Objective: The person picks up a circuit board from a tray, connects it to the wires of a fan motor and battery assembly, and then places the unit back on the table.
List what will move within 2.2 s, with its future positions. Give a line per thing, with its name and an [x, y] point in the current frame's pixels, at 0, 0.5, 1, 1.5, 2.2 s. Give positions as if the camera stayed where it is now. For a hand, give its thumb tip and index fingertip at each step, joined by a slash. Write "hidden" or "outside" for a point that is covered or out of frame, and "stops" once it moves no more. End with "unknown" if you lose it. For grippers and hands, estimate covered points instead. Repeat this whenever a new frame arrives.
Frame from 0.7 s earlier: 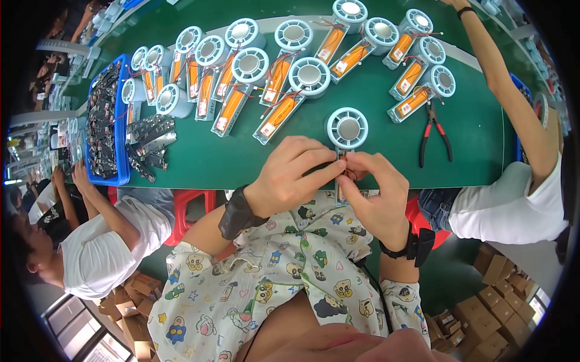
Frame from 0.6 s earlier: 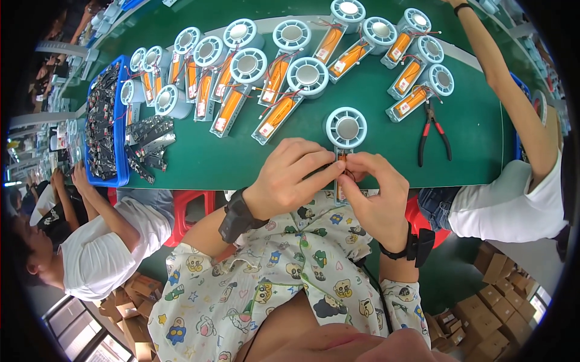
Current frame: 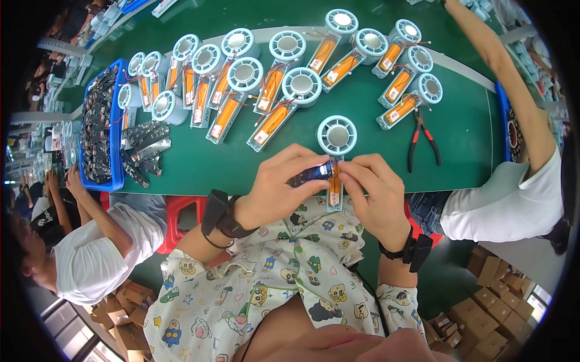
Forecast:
small dark circuit board: [311, 175] [322, 172] [322, 176] stops
left hand: [321, 185]/[327, 159] [330, 183]/[335, 159] [335, 186]/[337, 164] [328, 185]/[331, 161] [326, 182]/[327, 162]

